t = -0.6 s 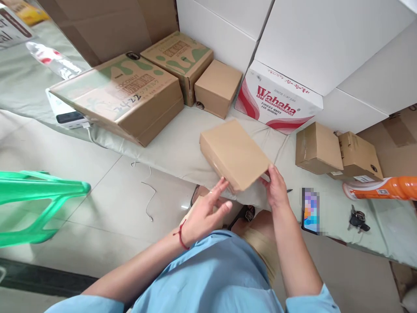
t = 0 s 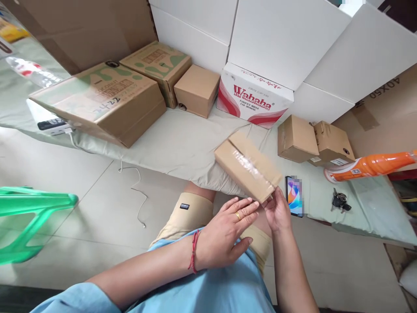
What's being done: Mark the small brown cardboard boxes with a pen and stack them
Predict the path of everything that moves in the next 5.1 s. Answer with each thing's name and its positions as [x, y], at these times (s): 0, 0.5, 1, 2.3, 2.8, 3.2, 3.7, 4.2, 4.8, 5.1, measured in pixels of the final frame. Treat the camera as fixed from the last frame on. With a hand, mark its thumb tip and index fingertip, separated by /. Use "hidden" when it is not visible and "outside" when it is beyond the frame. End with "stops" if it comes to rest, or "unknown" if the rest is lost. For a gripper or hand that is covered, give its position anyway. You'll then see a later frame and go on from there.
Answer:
long brown cardboard box with taped seam: [248, 167] [247, 160] [244, 165] [244, 168] [220, 167] [238, 172] [246, 170] [244, 176] [240, 164] [244, 161]
left hand: [249, 239]/[263, 217] [213, 144]/[221, 146] [208, 188]/[210, 173] [209, 198]/[212, 180] [177, 186]/[184, 188] [205, 199]/[203, 180] [202, 205]/[206, 184] [202, 203]/[210, 187] [211, 195]/[211, 176] [221, 201]/[222, 180]
right hand: [276, 185]/[270, 182] [266, 192]/[270, 176] unknown

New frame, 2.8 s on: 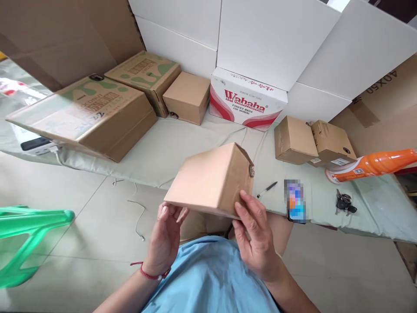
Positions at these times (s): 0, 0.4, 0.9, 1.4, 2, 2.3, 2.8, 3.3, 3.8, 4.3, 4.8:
long brown cardboard box with taped seam: [212, 181] [234, 183] [239, 183] [237, 191] [235, 175] [240, 172] [217, 177] [218, 188] [230, 172] [222, 160] [226, 145]
pen with black grip and clear barrel: [269, 188] [269, 188] [269, 188] [269, 188] [269, 188] [269, 188] [269, 188] [269, 188] [269, 188] [271, 186] [277, 182]
left hand: [168, 204]/[176, 204] [200, 214]/[198, 192] [194, 225]/[198, 200] [193, 223]/[201, 204] [205, 210]/[205, 189] [214, 218]/[215, 193] [178, 195]/[182, 202] [188, 184]/[178, 168] [232, 169]/[233, 156] [225, 169]/[227, 144] [224, 141]/[209, 117]
right hand: [239, 222]/[237, 206] [252, 204]/[256, 194] [267, 209]/[277, 189] [270, 205]/[279, 185] [263, 193]/[262, 184] [266, 195]/[263, 187] [238, 218]/[235, 199] [249, 214]/[257, 199] [247, 191]/[251, 166] [274, 190]/[269, 184] [275, 183]/[274, 180]

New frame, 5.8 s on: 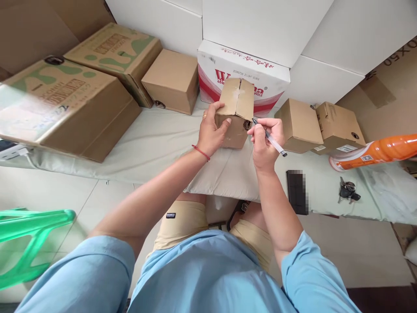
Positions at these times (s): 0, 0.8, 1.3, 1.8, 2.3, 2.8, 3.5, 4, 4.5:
long brown cardboard box with taped seam: [235, 113] [238, 111] [238, 109] [238, 109] [237, 109] [237, 111] [239, 113] [237, 113] [248, 116]
pen with black grip and clear barrel: [270, 138] [266, 138] [259, 139] [260, 144] [271, 167] [262, 167] stops
black smartphone: [297, 191] [297, 191] [297, 191] [297, 191] [297, 191] [296, 186] [295, 197] [289, 197] [286, 183]
left hand: [233, 118]/[224, 104] [233, 112]/[228, 94] [232, 113]/[227, 95] [231, 117]/[227, 96] [231, 117]/[227, 95] [230, 117]/[224, 105] [229, 120]/[225, 112] [224, 118]/[226, 128] [240, 118]/[231, 120]
right hand: [259, 124]/[258, 124] [257, 127]/[258, 130] [252, 125]/[252, 128] [252, 132]/[252, 133] [265, 157]/[265, 154] [287, 190]/[309, 186] [285, 199]/[303, 196] [277, 204]/[297, 196] [272, 191]/[293, 183]

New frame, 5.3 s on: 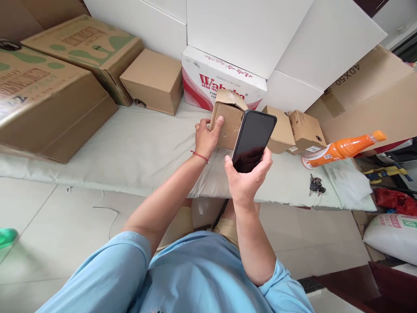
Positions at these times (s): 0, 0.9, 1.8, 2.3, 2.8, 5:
long brown cardboard box with taped seam: [228, 117] [224, 125] [236, 123] [283, 125] [291, 118] [292, 118]
black smartphone: [251, 143] [267, 176] stops
left hand: [222, 116]/[214, 123] [210, 139]/[207, 137] [216, 153]/[221, 153] [211, 146]/[217, 150] [212, 146]/[216, 151] unknown
right hand: [229, 156]/[264, 146] [257, 183]/[275, 177] [226, 142]/[262, 135] [296, 153]/[298, 143] [316, 139]/[301, 137] [288, 187]/[288, 184]

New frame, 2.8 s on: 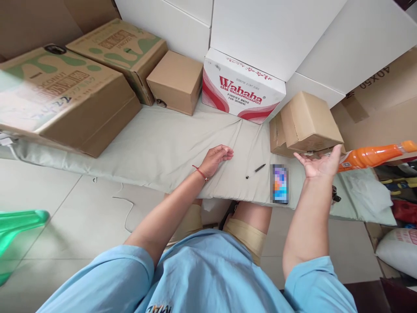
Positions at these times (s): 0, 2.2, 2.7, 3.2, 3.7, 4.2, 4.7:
plain brown cardboard box with dark corner hole: [175, 82] hidden [216, 181] [219, 178] [235, 176] [227, 176] [233, 199]
right hand: [336, 146]/[318, 143] [301, 192]/[300, 190] [308, 197]/[307, 193] [256, 193]/[249, 185] [259, 203]/[260, 196] [254, 217]/[261, 194] [287, 210]/[277, 192]

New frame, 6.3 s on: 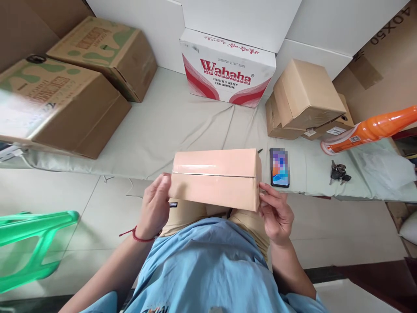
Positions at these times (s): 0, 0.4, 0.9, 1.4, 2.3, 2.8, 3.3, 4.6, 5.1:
plain brown cardboard box with dark corner hole: [216, 178] [211, 176] [204, 165] [222, 176] [221, 172] [217, 169] stops
pen with black grip and clear barrel: [260, 150] [260, 150] [260, 150] [260, 150] [304, 123] [242, 141] [238, 141] [246, 137] [247, 135]
right hand: [263, 205]/[260, 197] [251, 216]/[246, 210] [255, 195]/[244, 182] unknown

